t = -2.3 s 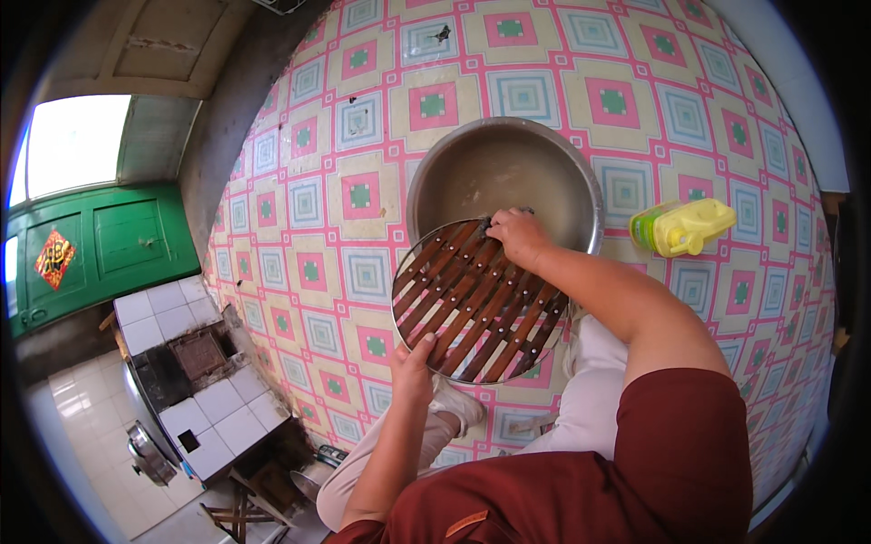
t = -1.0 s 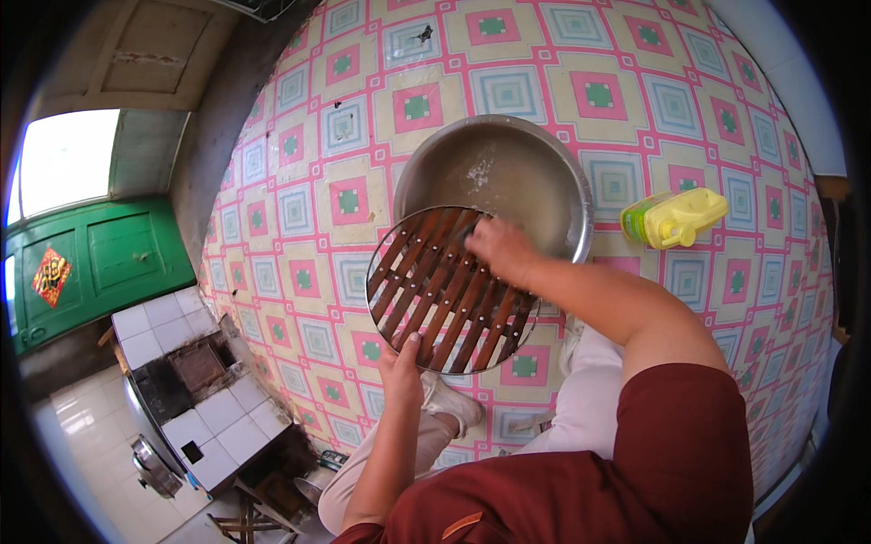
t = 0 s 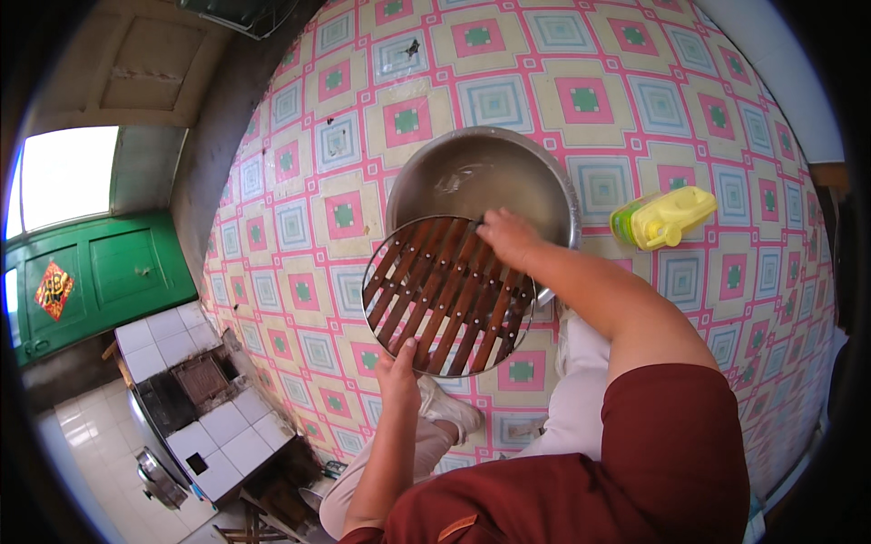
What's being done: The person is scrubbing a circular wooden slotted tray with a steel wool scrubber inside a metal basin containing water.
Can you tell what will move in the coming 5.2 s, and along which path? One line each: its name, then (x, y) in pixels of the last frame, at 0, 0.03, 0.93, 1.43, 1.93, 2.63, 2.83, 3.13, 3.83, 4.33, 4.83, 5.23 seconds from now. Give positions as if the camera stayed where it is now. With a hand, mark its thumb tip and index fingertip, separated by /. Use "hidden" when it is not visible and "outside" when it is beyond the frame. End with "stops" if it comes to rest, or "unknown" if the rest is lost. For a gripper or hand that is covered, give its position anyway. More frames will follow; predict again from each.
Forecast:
round wooden slotted tray: (448, 296) (448, 297) (431, 290) (429, 287) (433, 286) (430, 285) (427, 287) (415, 293) (419, 288) stops
steel wool scrubber: (483, 222) (484, 215) (466, 257) (443, 284) (448, 273) (483, 223) (480, 234) (449, 300) (481, 216) (481, 229) (455, 250) (477, 213)
left hand: (410, 340)/(405, 327) (408, 341)/(403, 328) (408, 341)/(403, 331) (411, 343)/(409, 332) (415, 341)/(415, 332) (407, 341)/(407, 333) (408, 343)/(410, 337) (448, 357)/(450, 343) (435, 350)/(445, 341) (444, 350)/(446, 337) stops
right hand: (492, 240)/(483, 235) (497, 230)/(487, 224) (485, 268)/(476, 261) (461, 289)/(452, 285) (462, 282)/(459, 277) (488, 240)/(486, 240) (487, 248)/(486, 247) (463, 309)/(457, 302) (491, 228)/(487, 225) (487, 254)/(480, 249) (466, 258)/(464, 256) (488, 224)/(483, 220)

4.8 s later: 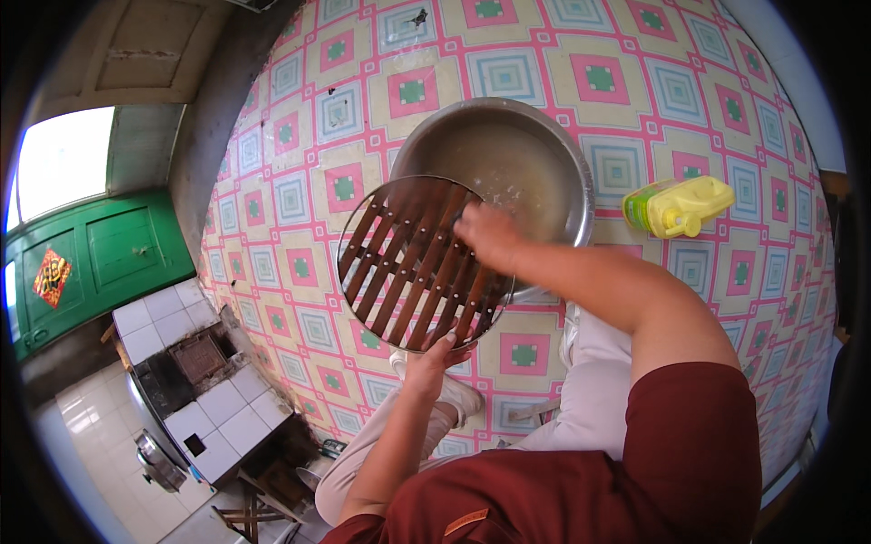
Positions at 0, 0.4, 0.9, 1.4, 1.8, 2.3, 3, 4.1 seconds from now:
round wooden slotted tray: (426, 264) (426, 262) (411, 213) (393, 214) (383, 232) (396, 234) (394, 235) (401, 230)
steel wool scrubber: (460, 227) (484, 189) (476, 233) (455, 262) (446, 276) (505, 209) (477, 219) (531, 214)
left hand: (450, 335)/(452, 320) (449, 331)/(450, 315) (444, 286)/(443, 270) (421, 284)/(419, 265) (414, 297)/(415, 279) (415, 305)/(414, 287) (425, 299)/(422, 282) (420, 300)/(420, 286)
right hand: (472, 235)/(470, 233) (496, 201)/(490, 197) (486, 243)/(478, 235) (483, 265)/(464, 256) (471, 279)/(454, 272) (500, 197)/(491, 183) (487, 235)/(475, 224) (525, 189)/(516, 181)

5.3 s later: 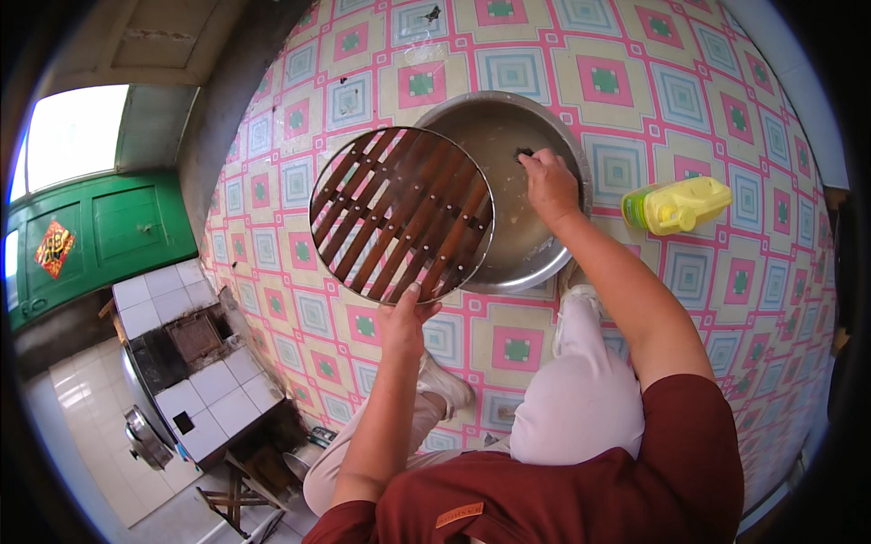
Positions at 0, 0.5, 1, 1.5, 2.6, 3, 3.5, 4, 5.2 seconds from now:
round wooden slotted tray: (401, 216) (403, 208) (407, 203) (403, 179) (437, 281) (445, 279) (446, 277) (440, 275) (464, 284)
steel wool scrubber: (524, 155) (448, 271) (516, 197) hidden (509, 154) (454, 176) (451, 187) (408, 206) (449, 233)
left hand: (416, 284)/(417, 270) (419, 276)/(421, 266) (410, 274)/(417, 263) (383, 273)/(402, 258) (371, 316)/(361, 297) (392, 319)/(384, 294) (399, 322)/(393, 292) (403, 324)/(397, 295) (405, 316)/(407, 297)
right hand: (530, 176)/(519, 169) (469, 276)/(457, 269) (515, 167)/(509, 165) (490, 157)/(478, 152) (510, 161)/(503, 147) (469, 176)/(454, 173) (454, 203)/(443, 200) (424, 215)/(412, 213) (438, 213)/(431, 210)

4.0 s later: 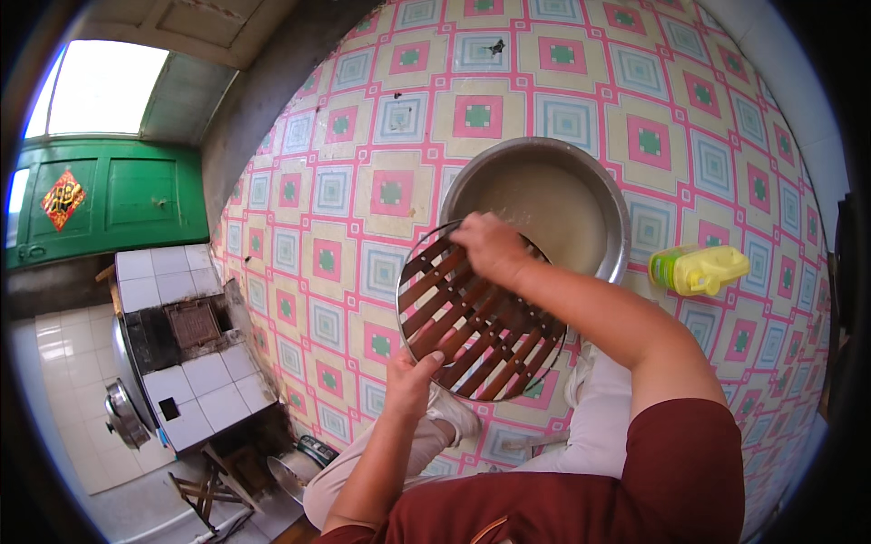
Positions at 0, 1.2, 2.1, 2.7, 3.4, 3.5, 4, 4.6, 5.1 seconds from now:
round wooden slotted tray: (482, 310) (498, 320) (498, 312) (498, 314) (496, 311) (500, 313) (501, 315) (493, 308) (503, 313)
steel wool scrubber: (455, 237) (492, 269) (516, 238) (494, 246) (472, 243) (495, 225) (457, 255) (528, 217) (512, 229)
right hand: (469, 249)/(457, 244) (485, 249)/(476, 244) (519, 253)/(509, 249) (507, 258)/(495, 256) (488, 252)/(482, 252) (497, 239)/(493, 241) (474, 259)/(467, 260) (536, 220)/(521, 211) (509, 250)/(502, 246)

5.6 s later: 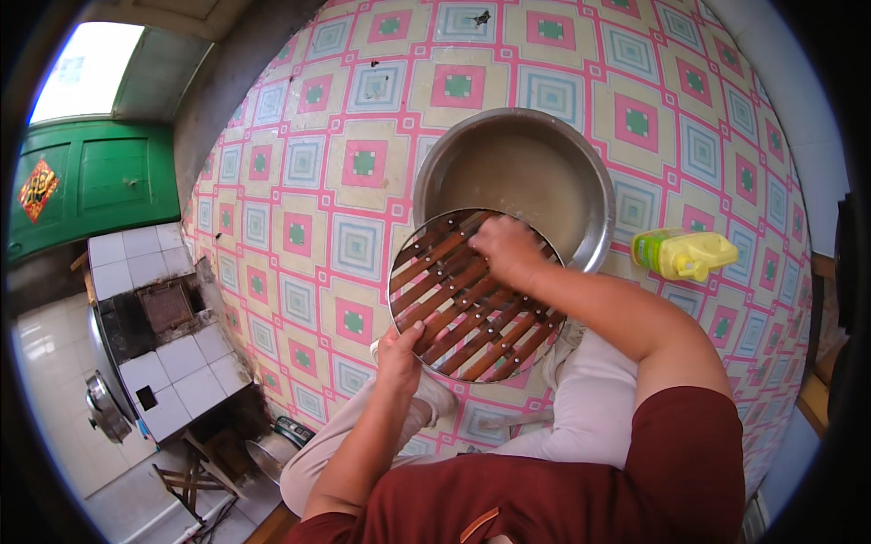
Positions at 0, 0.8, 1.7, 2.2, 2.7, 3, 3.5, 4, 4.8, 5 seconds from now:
round wooden slotted tray: (476, 295) (478, 295) (478, 286) (487, 294) (470, 284) (466, 275) (474, 282) (468, 279) stops
steel wool scrubber: (476, 241) (507, 208) (475, 199) (497, 207) (530, 177) (498, 196) (473, 218) (529, 181) (490, 239) (501, 228)
right hand: (490, 252)/(480, 247) (517, 217)/(508, 215) (478, 219)/(466, 214) (499, 226)/(486, 222) (538, 190)/(526, 184) (507, 206)/(497, 197) (483, 233)/(476, 226) (538, 186)/(533, 179) (504, 255)/(493, 248) (516, 247)/(505, 236)

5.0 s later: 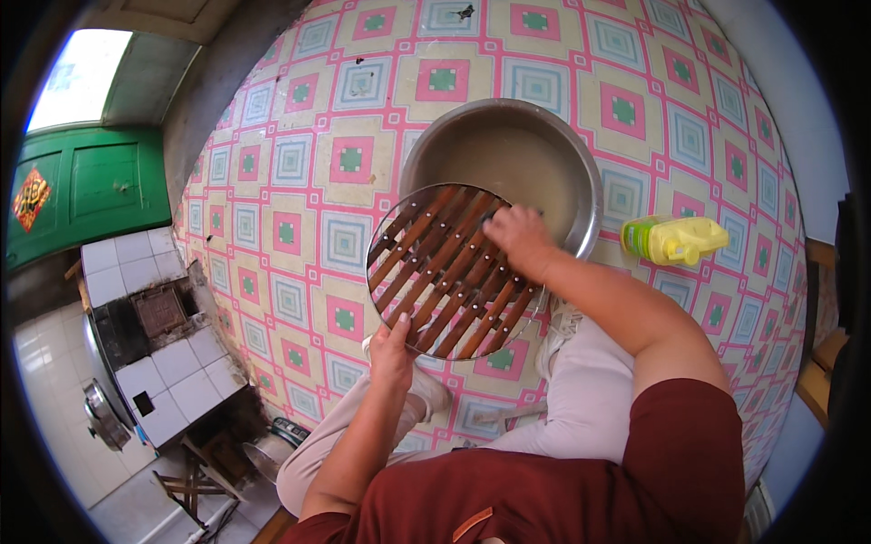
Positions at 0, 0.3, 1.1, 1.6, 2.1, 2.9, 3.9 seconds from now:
round wooden slotted tray: (455, 272) (453, 272) (449, 268) (448, 265) (442, 259) stops
steel wool scrubber: (489, 220) (476, 236) (537, 186) (491, 231) (498, 204) (535, 185) (441, 263)
right hand: (504, 238)/(492, 228) (496, 248)/(487, 241) (536, 188)/(528, 181) (509, 243)/(501, 237) (506, 228)/(498, 222) (528, 189)/(530, 164) (467, 268)/(456, 263)

